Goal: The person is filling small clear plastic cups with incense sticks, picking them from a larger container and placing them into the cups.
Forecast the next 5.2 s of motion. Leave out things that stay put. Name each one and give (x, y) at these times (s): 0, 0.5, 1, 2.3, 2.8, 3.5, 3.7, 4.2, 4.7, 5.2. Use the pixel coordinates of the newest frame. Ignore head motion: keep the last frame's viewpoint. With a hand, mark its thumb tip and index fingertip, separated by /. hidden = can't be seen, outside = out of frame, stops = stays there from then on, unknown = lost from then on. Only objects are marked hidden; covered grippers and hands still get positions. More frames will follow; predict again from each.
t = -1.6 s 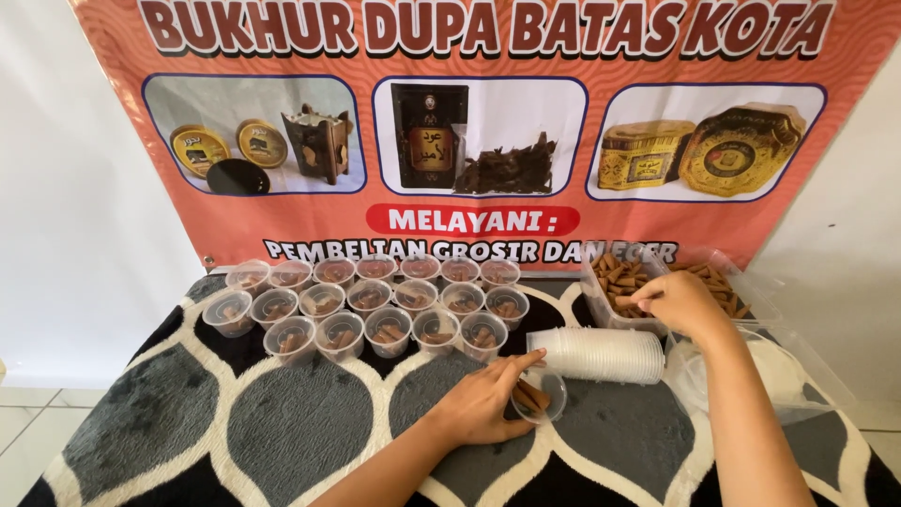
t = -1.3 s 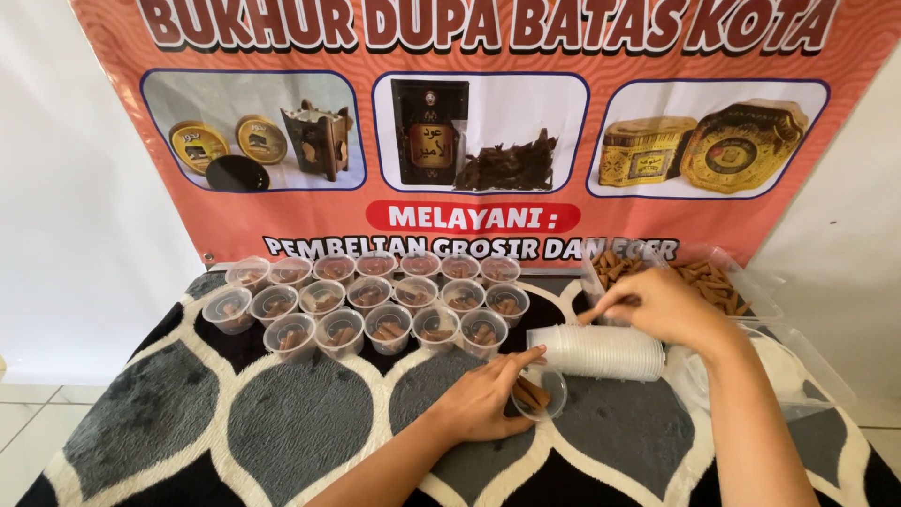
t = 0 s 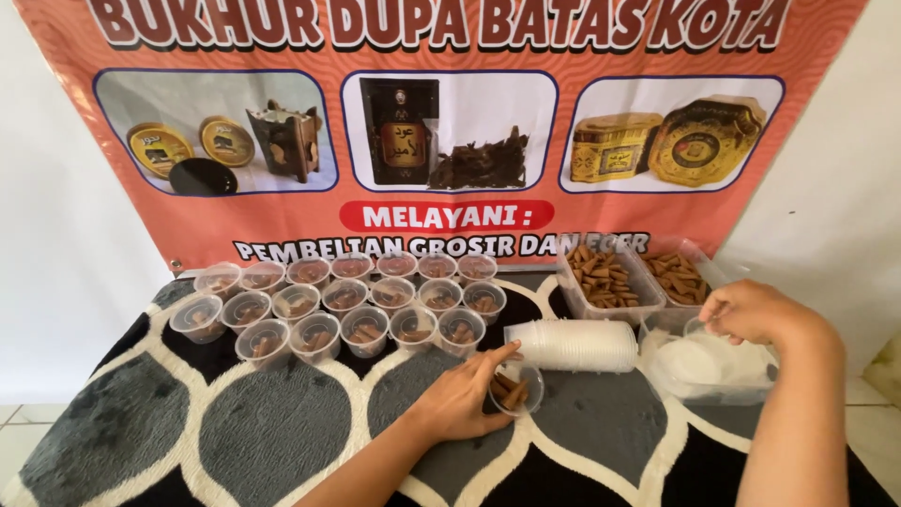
small clear plastic cup: (515, 389) (517, 387) (509, 376) (502, 367) (512, 379) (512, 387) (512, 388) (517, 389) (509, 376) (509, 379)
round clear plastic lid: hidden hidden (661, 327) (506, 357) (512, 372) (512, 381) (512, 382) (516, 384) (510, 370) (510, 373)
left hand: (514, 419)/(518, 342) (515, 420)/(520, 342) (516, 412)/(503, 324) (516, 394)/(505, 353) (507, 376)/(506, 340) (506, 360)/(509, 362) (508, 361)/(510, 364) (513, 365)/(513, 366) (512, 365)/(496, 347) (509, 359)/(504, 348)
right hand: (716, 324)/(701, 325) (692, 346)/(682, 351) (657, 323)/(680, 332) (504, 366)/(514, 340) (519, 362)/(515, 351) (525, 362)/(517, 366) (524, 363)/(518, 369) (525, 366)/(523, 372) (531, 371)/(531, 363) (515, 366)/(505, 350)

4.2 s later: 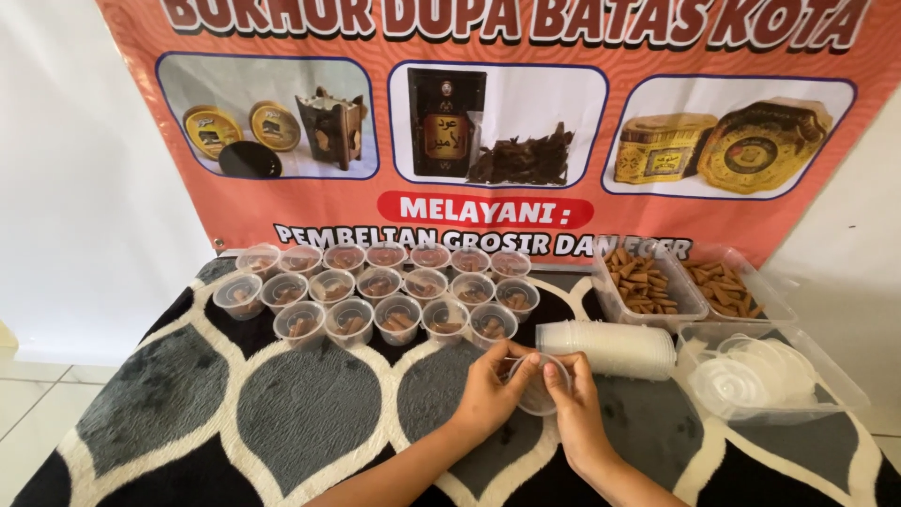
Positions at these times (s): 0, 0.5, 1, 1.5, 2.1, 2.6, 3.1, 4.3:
small clear plastic cup: (539, 384) (532, 371) (532, 374) (534, 378) (558, 365) (537, 375) (540, 377) (533, 374)
round clear plastic lid: (539, 380) (533, 365) (533, 368) (535, 372) (559, 360) (538, 370) stops
left hand: (537, 360)/(537, 362) (536, 360)/(521, 342) (534, 354)/(529, 344) (539, 357)/(530, 352) (542, 359)/(533, 346) stops
right hand: (549, 363)/(546, 369) (555, 368)/(555, 360) (540, 361)/(529, 345) (540, 365)/(529, 353) (568, 354)/(558, 343) (544, 358)/(534, 348) (545, 358)/(537, 356) (539, 362)/(531, 346)

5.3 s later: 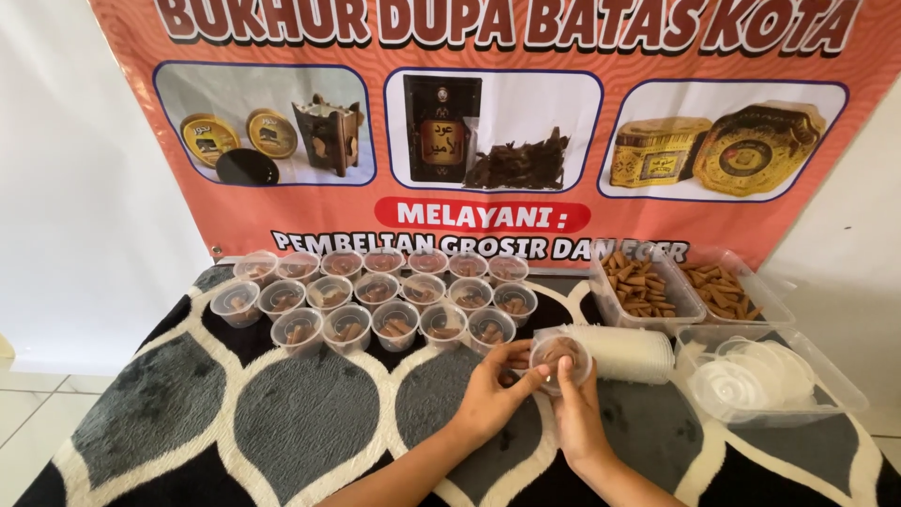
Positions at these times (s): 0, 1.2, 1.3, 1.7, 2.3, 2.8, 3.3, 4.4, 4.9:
small clear plastic cup: (560, 365) (543, 372) (543, 374) (461, 445) (230, 365) (238, 339) stops
round clear plastic lid: (560, 359) (545, 366) (544, 368) (461, 440) (228, 359) (237, 333) stops
left hand: (544, 368)/(536, 344) (562, 399)/(541, 342) (567, 422)/(536, 344) (474, 493)/(464, 427) (260, 374)/(199, 352) (263, 350)/(211, 337) (253, 359)/(201, 336) (444, 469)/(453, 430) (561, 366)/(570, 333)
right hand: (568, 357)/(571, 340) (543, 358)/(535, 346) (543, 356)/(536, 354) (493, 414)/(496, 435) (488, 422)/(481, 427) (483, 428)/(482, 438) (482, 428)/(481, 438) (564, 359)/(556, 334) (574, 346)/(568, 330)

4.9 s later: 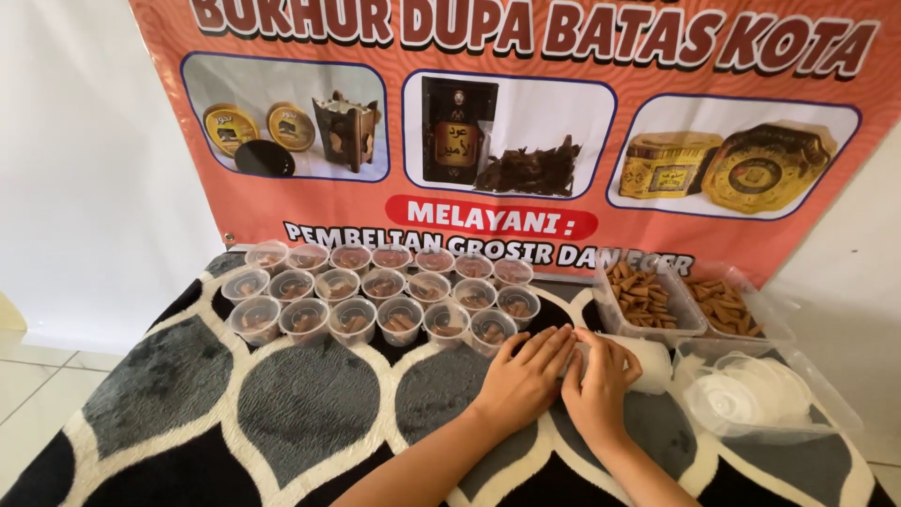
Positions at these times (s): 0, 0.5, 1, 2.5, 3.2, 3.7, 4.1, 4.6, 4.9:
small clear plastic cup: (545, 352) (546, 353) (529, 393) (498, 408) (496, 405) (496, 406) (492, 406) stops
brown incense cone: hidden hidden hidden hidden hidden (591, 324) (556, 353) (512, 390) (485, 412)
left hand: (565, 371)/(575, 339) (533, 359)/(554, 333) (536, 426)/(523, 366) (513, 430)/(494, 383) (511, 435)/(494, 377) stops
right hand: (578, 352)/(573, 336) (591, 355)/(575, 339) (590, 357)/(575, 340) (620, 302)/(618, 312) (616, 324)/(621, 328) (591, 337)/(600, 341) (504, 407)/(512, 406) (492, 415)/(502, 436) (491, 401)/(487, 415)

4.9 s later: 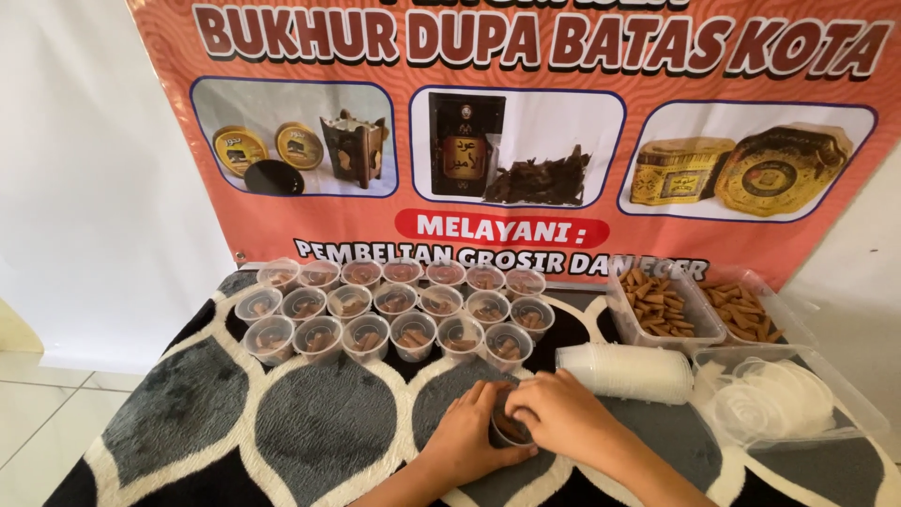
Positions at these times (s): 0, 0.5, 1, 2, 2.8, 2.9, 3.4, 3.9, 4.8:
right hand: (515, 414)/(512, 428) (641, 314)/(634, 301) (620, 316)/(642, 320) (612, 322)/(632, 331) (611, 316)/(648, 357) (611, 316)/(653, 357) (614, 315)/(641, 358) (622, 313)/(629, 322) (564, 347)/(557, 343)

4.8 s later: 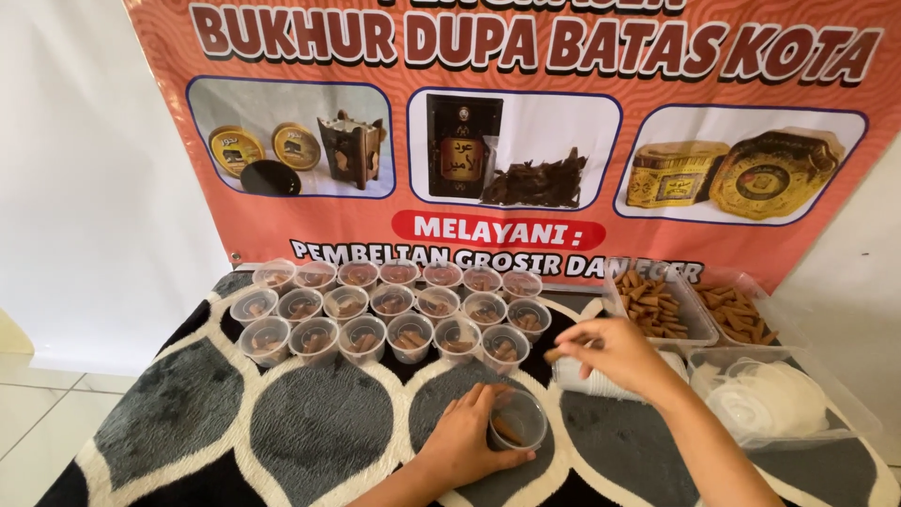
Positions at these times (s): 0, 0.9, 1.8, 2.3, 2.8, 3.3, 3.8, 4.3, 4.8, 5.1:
brown incense cone: (555, 353) (516, 425) hidden hidden hidden hidden hidden hidden hidden hidden
brown incense cone: hidden hidden hidden hidden hidden hidden (594, 311) (510, 407) (517, 422) (517, 423)
right hand: (560, 349)/(553, 345) (517, 420)/(514, 427) (622, 311)/(637, 317) (613, 313)/(630, 309) (615, 318)/(632, 329) (614, 313)/(634, 305) (596, 310)/(592, 295) (512, 391)/(504, 390) (517, 413)/(509, 415) (515, 408)/(513, 417)

